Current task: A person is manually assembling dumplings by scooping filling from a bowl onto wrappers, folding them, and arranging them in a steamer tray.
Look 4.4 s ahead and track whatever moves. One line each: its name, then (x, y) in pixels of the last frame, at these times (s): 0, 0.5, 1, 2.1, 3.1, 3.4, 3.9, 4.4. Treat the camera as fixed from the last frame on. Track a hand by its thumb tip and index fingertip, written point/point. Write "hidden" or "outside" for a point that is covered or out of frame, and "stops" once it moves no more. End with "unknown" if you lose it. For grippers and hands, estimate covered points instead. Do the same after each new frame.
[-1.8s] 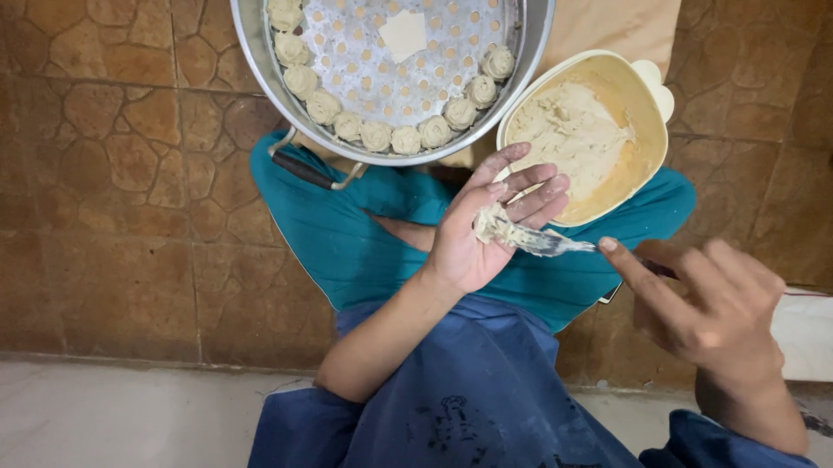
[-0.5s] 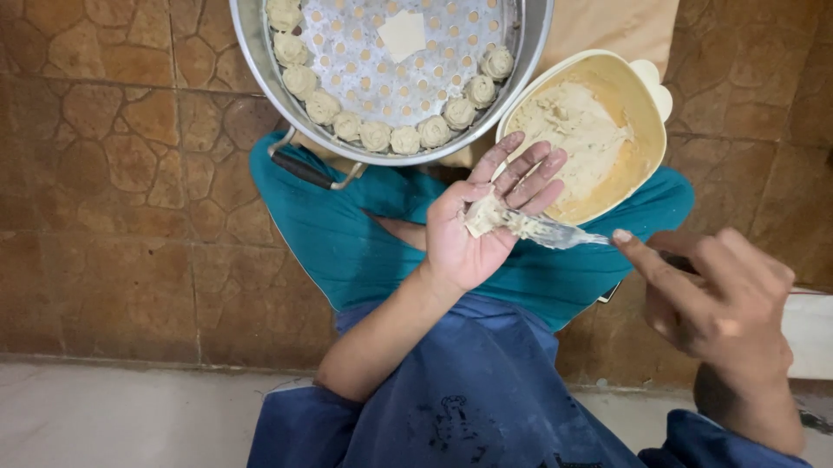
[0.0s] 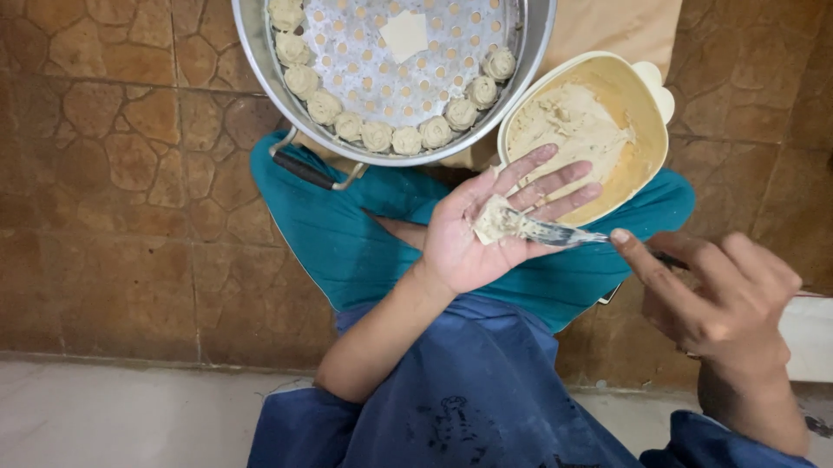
metal fork: (594, 238) (594, 245) (597, 243) (596, 249) (590, 245) (587, 253) (588, 253) (601, 257)
left hand: (494, 169)/(555, 147) (452, 172)/(527, 136) (499, 186)/(524, 152) (487, 174)/(509, 148) (474, 163)/(507, 146) (443, 177)/(523, 146) (481, 180)/(512, 149) (479, 169)/(508, 151)
right hand: (675, 254)/(616, 238) (680, 254)/(614, 243) (684, 254)/(619, 240) (682, 265)/(620, 246) (656, 251)/(613, 241) (652, 259)/(610, 248) (664, 262)/(610, 246) (683, 279)/(625, 252)

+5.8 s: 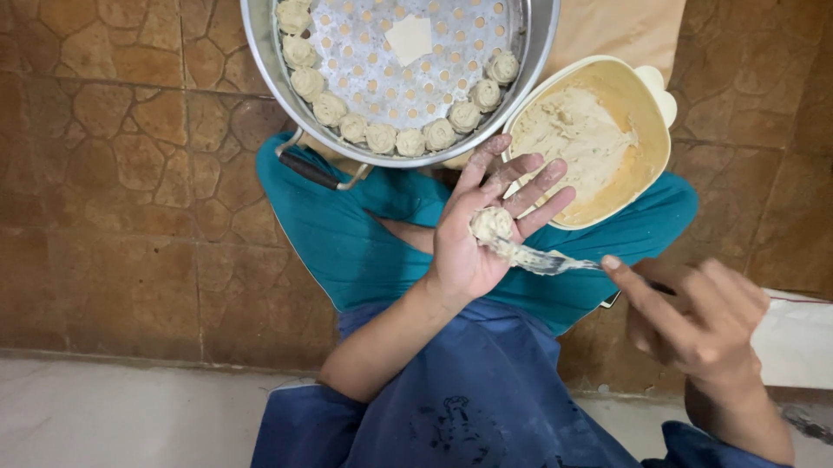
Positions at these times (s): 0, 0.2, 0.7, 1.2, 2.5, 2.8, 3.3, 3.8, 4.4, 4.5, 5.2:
metal fork: (586, 265) (590, 257) (592, 255) (603, 265) (640, 149) (631, 135) (622, 124) (645, 117) (628, 156) (632, 140) (613, 128)
dumpling (wrapper with filling): (492, 226) (492, 231) (491, 219) (500, 226) (481, 192) (489, 177) stops
left hand: (497, 181)/(508, 145) (497, 197)/(507, 152) (502, 184)/(541, 141) (504, 182)/(540, 171) (438, 150)/(494, 129) (459, 138)/(507, 124) (469, 132)/(509, 122) (471, 136)/(511, 126) stops
right hand: (659, 276)/(608, 261) (656, 264)/(611, 252) (658, 269)/(612, 253) (678, 289)/(625, 263) (659, 163)/(662, 181) (646, 132)/(660, 156) (646, 124)/(634, 124) (667, 121)/(661, 122) (651, 161)/(636, 156) (659, 137)/(653, 150) (633, 126)/(634, 139)

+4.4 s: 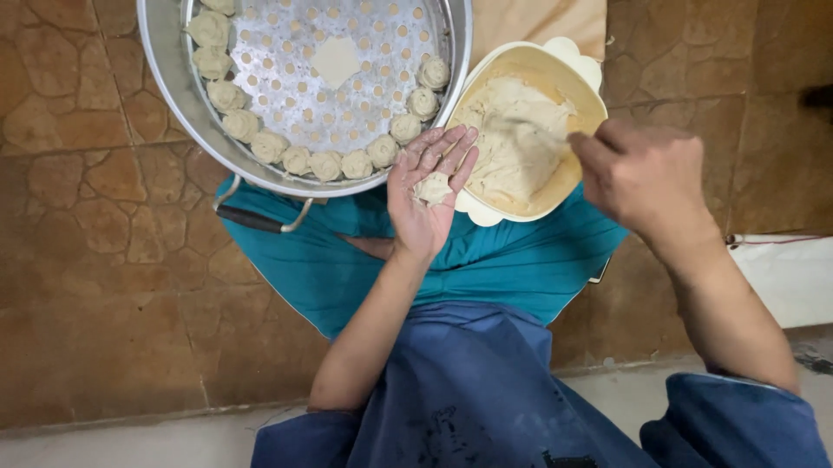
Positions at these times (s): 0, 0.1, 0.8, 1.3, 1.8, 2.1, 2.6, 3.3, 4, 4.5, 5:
metal fork: (568, 140) (569, 124) (547, 116) (568, 113) (561, 180) (531, 206) (544, 217) (548, 219) (548, 217) (551, 215) (540, 219)
dumpling (wrapper with filling): (432, 189) (433, 187) (435, 185) (434, 187) (446, 198) (449, 212) (451, 225) (460, 221) (454, 223) (448, 227) (446, 226)
left hand: (402, 154)/(441, 133) (405, 153)/(442, 132) (403, 151)/(442, 126) (406, 151)/(444, 128) (402, 155)/(461, 128) (402, 167)/(471, 144) (412, 176)/(468, 151) (445, 190)/(496, 183) (433, 196)/(486, 174) (402, 199)/(474, 168) (413, 185)/(469, 158)
right hand: (591, 141)/(575, 139) (594, 117)/(591, 131) (565, 111)/(570, 123) (582, 101)/(585, 107) (587, 176)/(584, 177) (595, 192)/(545, 197) (596, 207)/(553, 209) (623, 207)/(562, 204) (621, 206)/(558, 205) (622, 212)/(563, 207) (598, 214)/(552, 210)

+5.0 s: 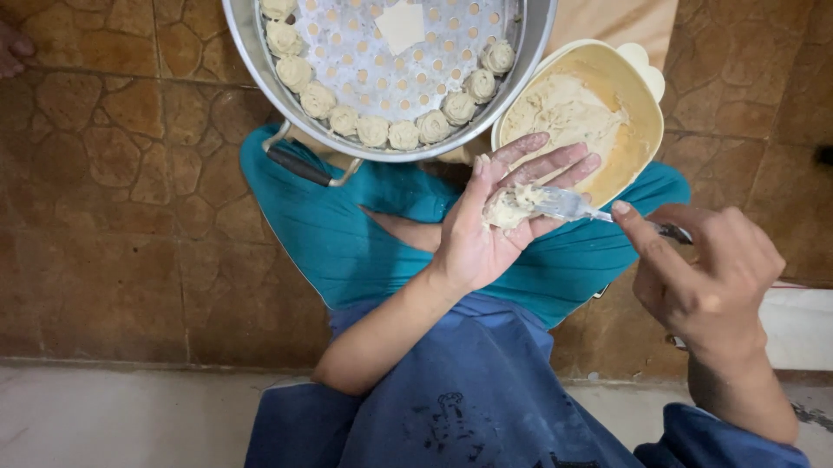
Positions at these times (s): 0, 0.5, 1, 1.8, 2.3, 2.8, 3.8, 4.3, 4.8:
metal fork: (600, 216) (615, 221) (593, 223) (608, 229) (608, 220) (574, 238) (598, 214) (605, 221) (595, 228)
dumpling (wrapper with filling): (508, 207) (499, 208) (488, 210) (494, 214) (493, 213) (492, 215) (487, 204) (493, 208) (486, 208)
left hand: (483, 160)/(545, 142) (466, 159)/(535, 130) (497, 173)/(522, 136) (499, 172)/(535, 140) (499, 177)/(531, 145) (484, 164)/(527, 144) (491, 157)/(529, 132) (453, 163)/(528, 127) (480, 161)/(522, 136)
right hand: (663, 219)/(615, 209) (691, 237)/(629, 214) (660, 234)/(609, 215) (678, 246)/(624, 222) (681, 232)/(623, 215) (638, 248)/(595, 234) (659, 229)/(615, 212) (679, 245)/(623, 219) (662, 244)/(615, 223)

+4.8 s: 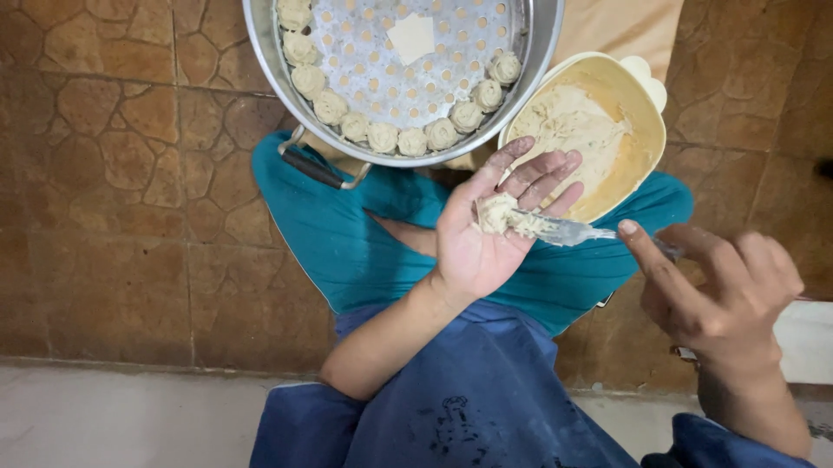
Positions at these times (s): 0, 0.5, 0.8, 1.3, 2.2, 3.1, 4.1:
metal fork: (603, 234) (592, 240) (607, 239) (633, 237) (624, 132) (652, 130) (608, 224)
dumpling (wrapper with filling): (496, 213) (494, 210) (498, 217) (500, 211) (500, 187) (490, 187) (511, 218)
left hand: (490, 167)/(532, 143) (487, 163)/(518, 146) (493, 190)/(534, 147) (483, 157)/(531, 135) (485, 145)/(521, 128) (478, 147)/(511, 125) (501, 164)/(570, 176)
right hand: (668, 250)/(621, 229) (659, 253)/(611, 235) (674, 255)/(627, 236) (708, 245)/(651, 229) (659, 131)/(652, 155) (675, 122)/(682, 136) (654, 215)/(622, 214)

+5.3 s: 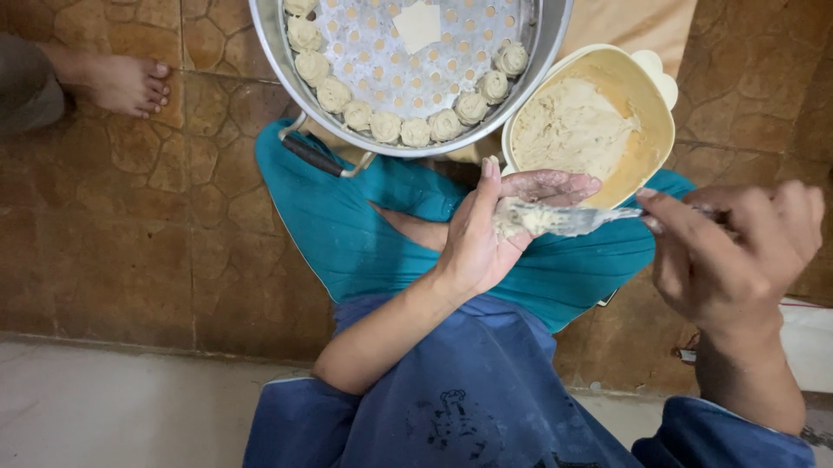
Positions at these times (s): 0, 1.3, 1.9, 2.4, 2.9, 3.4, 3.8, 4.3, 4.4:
metal fork: (622, 213) (602, 221) (622, 200) (620, 212) (629, 214) (621, 213) (613, 217) (616, 213) (625, 216)
dumpling (wrapper with filling): (510, 216) (508, 212) (496, 207) (493, 206) (491, 205) (497, 207) (491, 207) (493, 201) (490, 198)
left hand: (494, 162)/(574, 180) (484, 164)/(540, 163) (477, 155)/(529, 138) (473, 157)/(527, 128) (497, 169)/(521, 135) (477, 156)/(546, 135) (500, 171)/(530, 137) (489, 166)/(530, 130) (487, 167)/(519, 128)
right hand: (656, 201)/(643, 197) (639, 216)/(617, 208) (652, 188)/(643, 192) (652, 203)/(637, 201) (668, 208)/(652, 195) (651, 206)/(640, 202) (643, 209)/(634, 207) (646, 205)/(637, 205) (663, 209)/(647, 200)

